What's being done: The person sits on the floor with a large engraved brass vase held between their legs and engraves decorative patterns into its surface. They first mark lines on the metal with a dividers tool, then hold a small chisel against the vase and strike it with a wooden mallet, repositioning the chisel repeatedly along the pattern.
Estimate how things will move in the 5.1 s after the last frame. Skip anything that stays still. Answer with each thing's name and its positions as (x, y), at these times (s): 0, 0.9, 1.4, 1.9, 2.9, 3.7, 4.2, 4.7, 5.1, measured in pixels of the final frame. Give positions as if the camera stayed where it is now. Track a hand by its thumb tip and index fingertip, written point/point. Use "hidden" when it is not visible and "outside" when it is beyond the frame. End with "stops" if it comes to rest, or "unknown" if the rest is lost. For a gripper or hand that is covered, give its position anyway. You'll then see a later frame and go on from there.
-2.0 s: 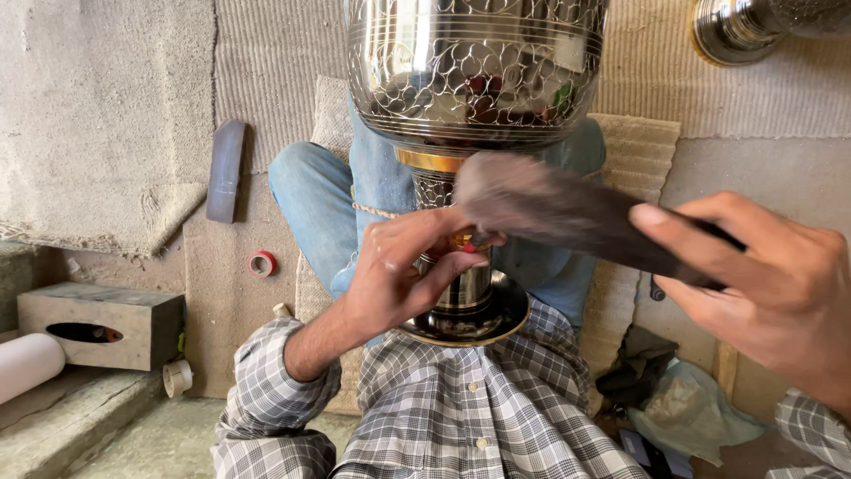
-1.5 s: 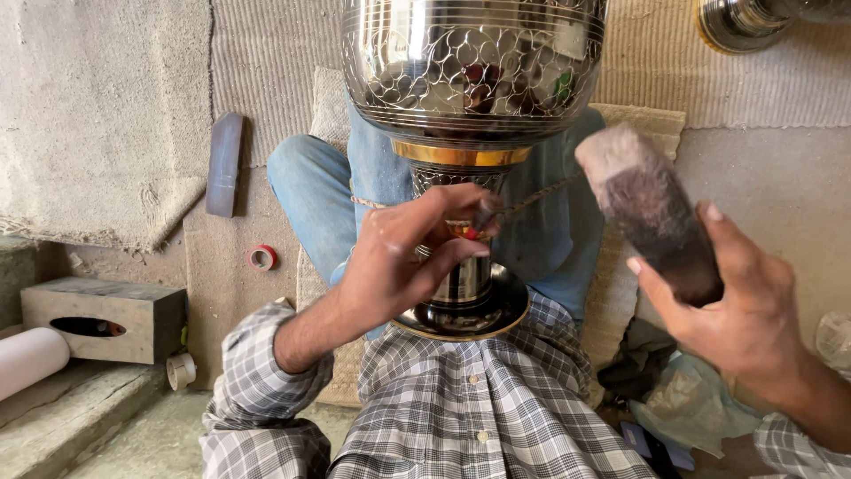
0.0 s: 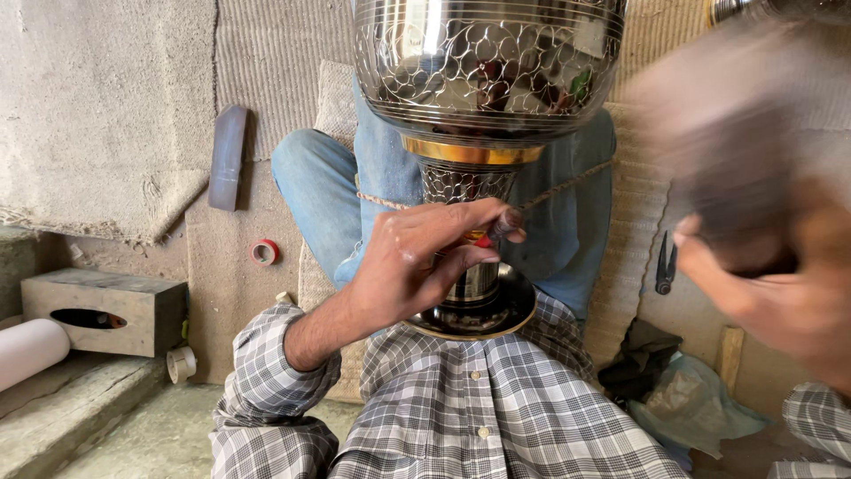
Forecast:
dark wooden mallet: (725, 153) (613, 271) (621, 293) (642, 273) (581, 168) (601, 184) (620, 194) (616, 243) (623, 281)
small chisel with red tape: (496, 232) (509, 259) (517, 282) (483, 247) (451, 233) (453, 232) (493, 228) (532, 236) (550, 272)
left hand: (490, 253)/(507, 202) (478, 265)/(529, 237) (463, 265)/(532, 265) (481, 253)/(503, 227) (469, 256)/(443, 229) (475, 247)/(439, 230) (490, 247)/(492, 215) (523, 262)/(558, 213) (524, 287)/(581, 261)
right hand: (676, 246)/(682, 221) (652, 291)/(680, 267) (639, 296)/(647, 285) (638, 286)/(687, 259) (699, 225)/(623, 142) (720, 232)/(654, 151) (699, 244)/(659, 163) (645, 285)/(679, 217) (601, 312)/(648, 283)

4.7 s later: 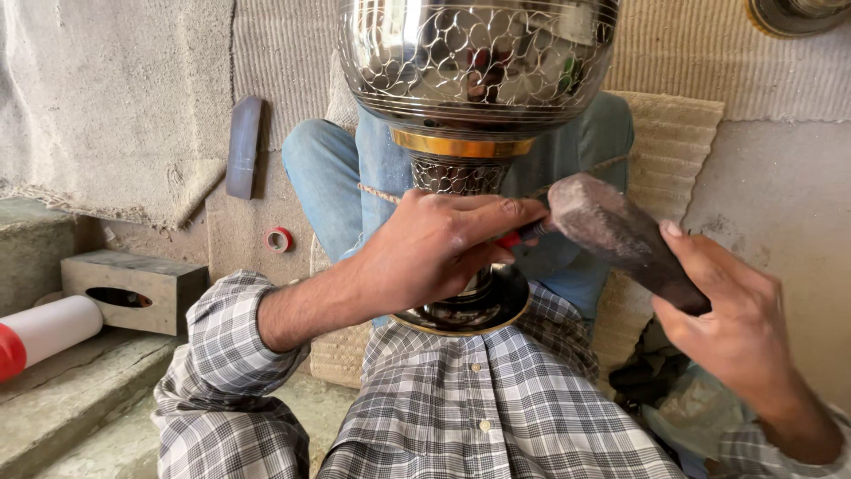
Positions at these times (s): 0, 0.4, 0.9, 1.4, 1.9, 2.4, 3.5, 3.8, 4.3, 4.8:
dark wooden mallet: (625, 242) (632, 282) (735, 337) (650, 304) (775, 333) (669, 199) (574, 76) (507, 186) (564, 178) (629, 177)
small chisel with red tape: (524, 233) (544, 272) (551, 276) (551, 268) (503, 262) (465, 232) (406, 227) (411, 240) (447, 234) (476, 241)
left hand: (515, 260)/(551, 210) (516, 286)/(576, 261) (519, 292)/(591, 273) (506, 267)/(582, 256) (465, 257)/(526, 236) (462, 251)/(477, 205) (433, 251)/(401, 217) (432, 255)/(397, 212) (459, 259)/(432, 235) (472, 262)/(478, 218)
right hand: (655, 287)/(694, 215) (608, 314)/(658, 285) (627, 321)/(731, 311) (601, 318)/(670, 298) (675, 319)/(813, 298) (651, 271)/(683, 190) (660, 188)/(581, 42) (662, 215)/(524, 162) (693, 221)/(600, 152) (697, 263)/(654, 165)

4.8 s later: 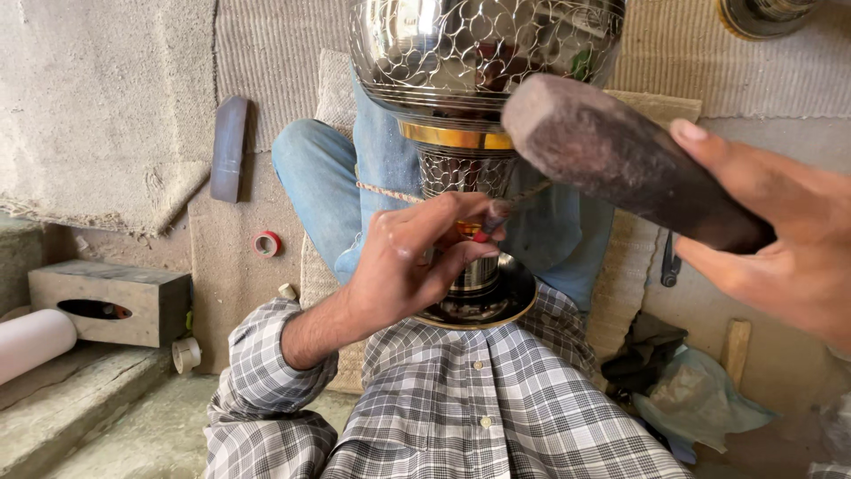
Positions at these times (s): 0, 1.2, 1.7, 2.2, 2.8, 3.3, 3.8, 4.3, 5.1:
dark wooden mallet: (628, 162) (642, 264) (620, 228) (576, 144) (544, 199) (581, 285) (591, 266) (590, 275) (638, 237)
small chisel with red tape: (488, 225) (527, 252) (499, 239) (445, 223) (433, 243) (354, 204) (360, 275) (352, 213) (390, 226)
left hand: (483, 247)/(490, 202) (508, 261)/(552, 244) (480, 251)/(510, 209) (454, 245)/(443, 209) (444, 248)/(413, 224) (381, 204)/(345, 188) (397, 272)/(345, 257) (381, 217)/(347, 197) (415, 242)/(387, 206)
right hand: (693, 243)/(652, 150) (611, 302)/(669, 263) (661, 269)/(697, 204) (683, 209)/(600, 132) (682, 221)/(572, 160) (504, 352)/(511, 307) (544, 300)/(553, 262) (513, 343)/(528, 292) (552, 294)/(575, 240)

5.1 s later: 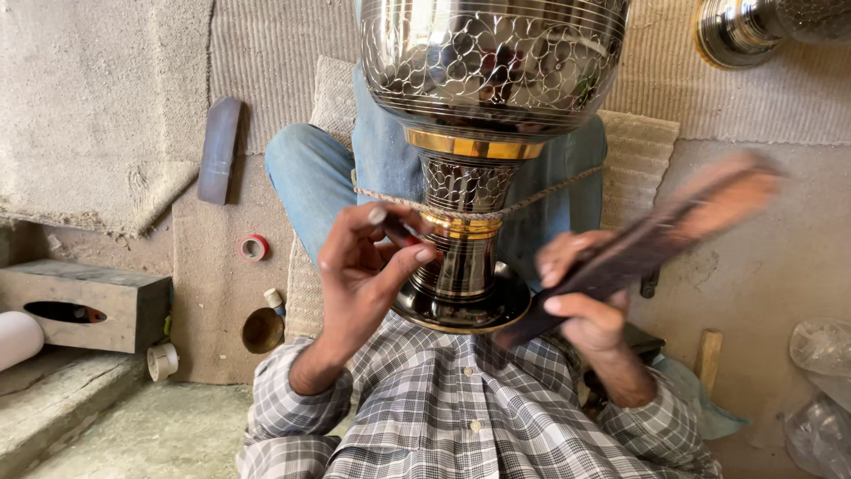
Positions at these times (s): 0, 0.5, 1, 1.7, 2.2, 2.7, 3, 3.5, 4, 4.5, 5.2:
dark wooden mallet: (638, 249) (687, 253) (674, 170) (622, 199) (623, 204) (574, 199) (591, 186) (606, 198) (621, 238) (681, 292) (581, 211)
small chisel with red tape: (399, 233) (469, 220) (471, 226) (500, 226) (501, 223) (464, 231) (487, 223) (500, 230) (529, 248) (531, 279) (474, 233)
left hand: (424, 249)/(397, 213) (476, 245)/(471, 188) (477, 245)/(475, 195) (493, 252)/(510, 201) (490, 243)/(513, 186) (475, 239)/(459, 193) (479, 245)/(485, 193) (492, 251)/(513, 211) (503, 265)/(547, 221) (465, 262)/(547, 250) (476, 240)/(481, 198)
right hand: (553, 304)/(578, 251) (550, 251)/(591, 214) (617, 248)/(690, 165) (662, 271)/(666, 186) (661, 258)/(693, 190) (681, 246)/(610, 166) (670, 236)/(632, 177) (660, 260)/(675, 211) (637, 277)/(666, 217) (639, 297)/(691, 274) (664, 253)/(661, 173)

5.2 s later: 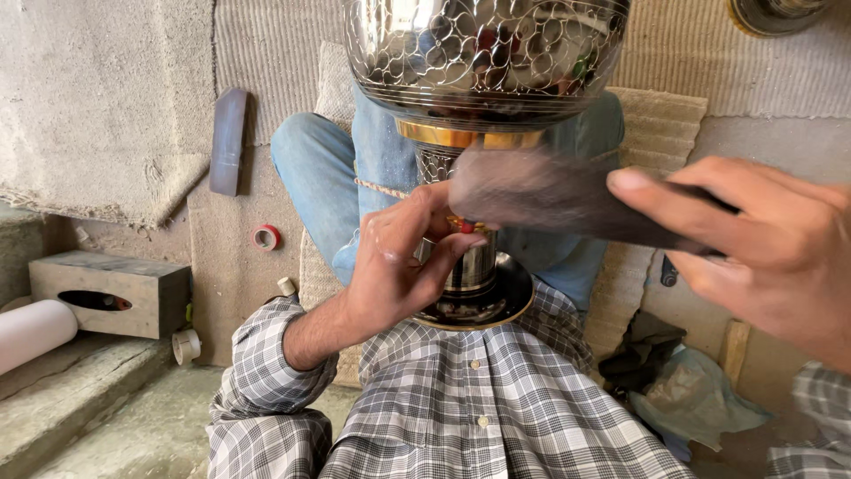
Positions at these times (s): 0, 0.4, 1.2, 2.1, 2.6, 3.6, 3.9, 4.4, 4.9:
dark wooden mallet: (585, 200) (590, 189) (600, 181) (643, 195) (634, 252) (764, 298) (786, 211) (684, 167) (624, 86)
small chisel with red tape: (467, 226) (456, 227) (445, 224) (510, 219) (553, 246) (519, 246) (489, 224) (489, 226) (433, 215)
left hand: (470, 233)/(473, 189) (466, 238)/(446, 202) (469, 237)/(430, 216) (496, 238)/(512, 187) (525, 271)/(582, 223) (482, 250)/(538, 218) (482, 254)/(506, 197) (480, 246)/(504, 193) (449, 238)/(434, 198)
right hand: (678, 244)/(672, 158) (707, 217)/(632, 147) (724, 221)/(646, 169) (694, 259)/(689, 166) (628, 295)/(677, 254) (683, 283)/(775, 267) (699, 259)/(739, 234) (682, 245)/(702, 165) (674, 186)/(641, 62)

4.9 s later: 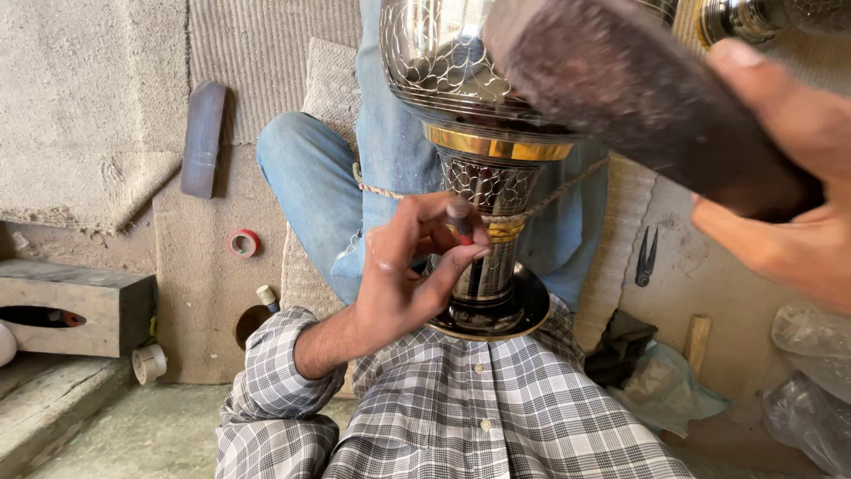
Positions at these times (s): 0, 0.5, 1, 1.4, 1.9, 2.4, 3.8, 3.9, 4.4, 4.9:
dark wooden mallet: (652, 106) (571, 187) (680, 157) (643, 226) (687, 279) (635, 293) (578, 208) (579, 184) (591, 212) (589, 305)
small chisel with red tape: (461, 224) (452, 234) (496, 237) (544, 242) (567, 280) (570, 299) (463, 251) (449, 245) (377, 234) (311, 265)
left hand: (476, 246)/(464, 207) (472, 244)/(441, 207) (501, 258)/(484, 231) (528, 262)/(562, 219) (536, 292)/(595, 269) (545, 293)/(599, 289) (478, 260)/(456, 241) (474, 260)/(447, 243) (421, 246)/(378, 224) (348, 258)/(289, 252)
right hand: (689, 200)/(677, 86) (693, 222)/(601, 151) (694, 226)/(735, 129) (676, 273)/(684, 207) (626, 304)/(668, 278) (616, 310)/(666, 292) (717, 223)/(619, 160) (705, 221)/(621, 151) (711, 230)/(651, 170) (601, 298)/(595, 271)

